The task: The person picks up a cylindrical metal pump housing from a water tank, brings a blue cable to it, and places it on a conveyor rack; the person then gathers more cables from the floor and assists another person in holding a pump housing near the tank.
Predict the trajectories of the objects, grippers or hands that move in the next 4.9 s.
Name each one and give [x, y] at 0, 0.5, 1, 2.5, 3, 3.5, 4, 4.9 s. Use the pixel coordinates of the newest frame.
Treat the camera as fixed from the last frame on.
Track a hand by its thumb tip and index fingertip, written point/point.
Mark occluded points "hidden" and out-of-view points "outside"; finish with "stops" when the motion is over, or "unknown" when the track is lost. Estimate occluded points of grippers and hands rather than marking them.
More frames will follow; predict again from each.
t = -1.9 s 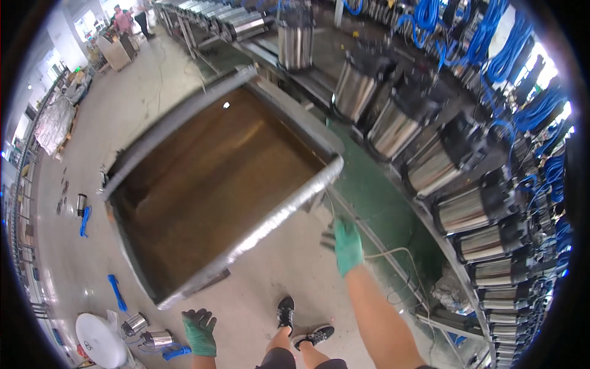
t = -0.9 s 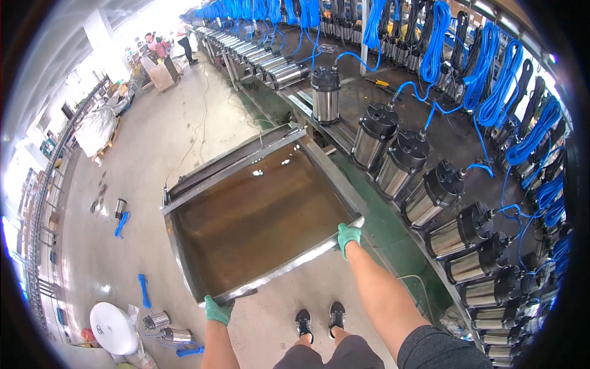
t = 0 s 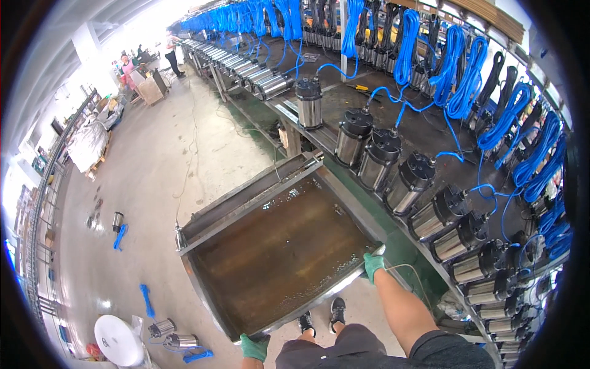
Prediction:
metal water tank: [279, 249] [299, 265] [304, 274] [309, 276] stops
left hand: [242, 333]/[253, 326] [254, 346]/[267, 339] [264, 353]/[276, 348] [160, 353]/[167, 355] [147, 270]/[149, 273] [160, 166]/[161, 168] [164, 141]/[163, 143] [256, 125]/[258, 128]
right hand: [365, 253]/[370, 251] [382, 270]/[388, 267] [386, 273]/[389, 272] [269, 362]/[273, 362] [227, 311]/[230, 313] [190, 273]/[190, 276] [176, 233]/[178, 236] [176, 187]/[179, 191]

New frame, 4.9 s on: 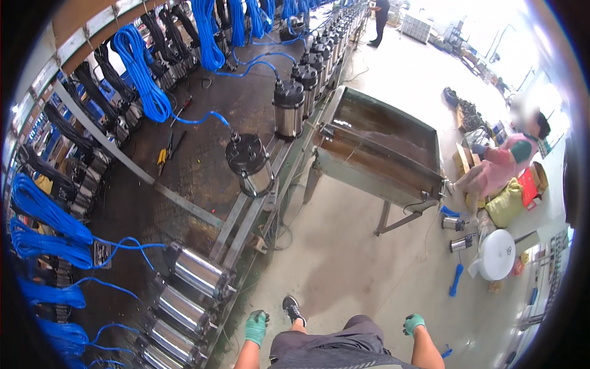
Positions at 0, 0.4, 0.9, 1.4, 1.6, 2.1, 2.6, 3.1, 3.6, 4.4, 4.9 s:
steel pump with black cap: [251, 166] [251, 166] [251, 166] [251, 166] [251, 166] [251, 166] [247, 161] [295, 148] [356, 160] [369, 173] [369, 173]
coiled blue cable: [143, 74] [143, 74] [143, 74] [134, 81] [130, 63] [196, 128] [218, 150] stops
left hand: [263, 313]/[263, 311] [270, 249]/[272, 245] [141, 123]/[127, 124] [158, 100]/[141, 104] [152, 87]/[130, 87] [196, 138]/[180, 125] [228, 134]/[241, 145] [294, 121]/[295, 136] [336, 101]/[339, 119] [333, 176]/[328, 177] [336, 176]/[332, 178]
right hand: [405, 323]/[403, 320] [404, 327]/[402, 325] [395, 260]/[392, 259] [401, 237]/[397, 236] [395, 234]/[391, 235] [393, 233]/[388, 234] [394, 248]/[390, 248] [354, 200]/[351, 201] [386, 171]/[378, 177] [401, 164]/[402, 174] [403, 165]/[403, 174]

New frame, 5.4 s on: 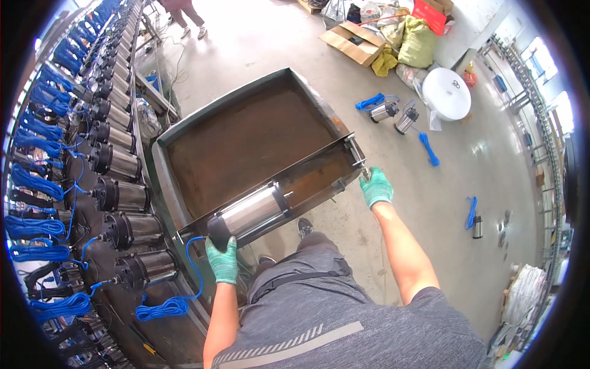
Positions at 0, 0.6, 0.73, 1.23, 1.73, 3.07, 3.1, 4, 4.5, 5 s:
metal tube adapter with brass tip: hidden [350, 155] [320, 174] [306, 194] [292, 192] stops
left hand: [232, 238]/[209, 233] [229, 242]/[205, 236] [226, 244]/[203, 240] [223, 243]/[199, 239] [221, 244]/[198, 240] [227, 244]/[205, 239] [227, 244]/[205, 239] [232, 242]/[209, 237] [234, 241]/[211, 237] [239, 240]/[215, 237]
right hand: [361, 177]/[370, 169] [354, 158]/[355, 156] [331, 177]/[325, 170] [309, 198]/[306, 192] [301, 194]/[298, 187] [298, 181]/[301, 200] [298, 181]/[303, 202] [300, 198]/[295, 187] [308, 191]/[297, 184] [303, 195]/[299, 182]

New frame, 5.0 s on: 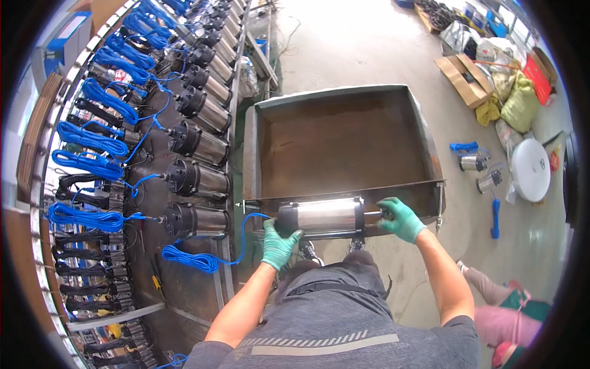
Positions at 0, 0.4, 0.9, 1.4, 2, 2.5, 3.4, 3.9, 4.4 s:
air hose with metal nozzle: [441, 203] [441, 203] [441, 203] [441, 203] [441, 207] [401, 231] [400, 231] [419, 221] [445, 209]
right hand: [380, 219]/[381, 204] [381, 206]/[381, 205] [383, 205]/[385, 216] [381, 200]/[380, 213] [441, 181]/[444, 184] [401, 208]/[397, 207] [395, 206]/[392, 210] [417, 209]/[416, 202] [444, 187]/[451, 180]

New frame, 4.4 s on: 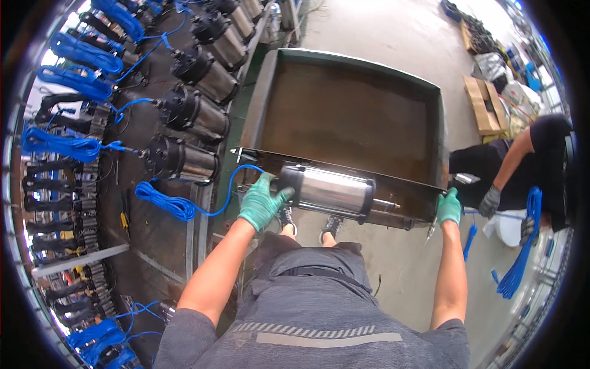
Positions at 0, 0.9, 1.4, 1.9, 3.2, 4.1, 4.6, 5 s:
metal tube adapter: hidden [253, 168] [267, 180] [270, 179] [271, 179] [264, 177] [271, 180] [268, 178]
left hand: [291, 192]/[273, 175] [249, 159]/[252, 158] [266, 168]/[273, 174] [271, 190]/[274, 175] [273, 183]/[269, 174] [265, 179]/[273, 164] [266, 185]/[262, 177] [263, 180]/[264, 170]
right hand: [442, 195]/[450, 191] [379, 180]/[381, 176] [380, 183]/[383, 177] [379, 182]/[381, 177] [380, 184]/[382, 177] [379, 185]/[381, 177] [376, 182]/[377, 176] [373, 182]/[375, 175]

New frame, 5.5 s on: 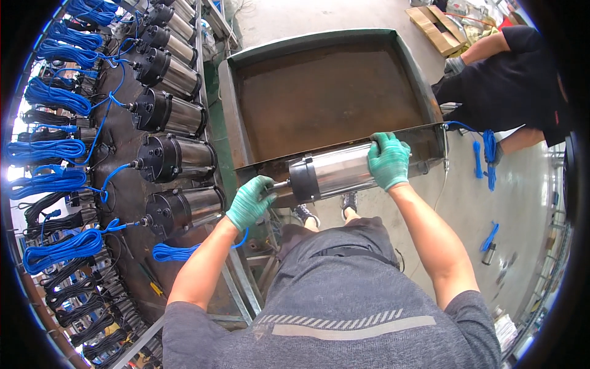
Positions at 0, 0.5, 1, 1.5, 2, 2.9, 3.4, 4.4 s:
air hose with metal nozzle: [445, 145] [445, 145] [445, 145] [445, 145] [445, 145] [296, 196] [257, 217] [260, 208]
left hand: [275, 196]/[271, 182] [277, 193]/[271, 188] [271, 192]/[266, 189] [266, 176]/[275, 184] [260, 192]/[252, 180] [264, 172]/[275, 172] [248, 184]/[255, 193] [250, 180]/[257, 191]
right hand: [375, 145]/[375, 139] [374, 145]/[374, 139] [375, 146]/[375, 140] [371, 146]/[371, 140] [395, 144]/[399, 131] [320, 212]/[316, 199] [362, 157]/[363, 145] [361, 155]/[361, 143]

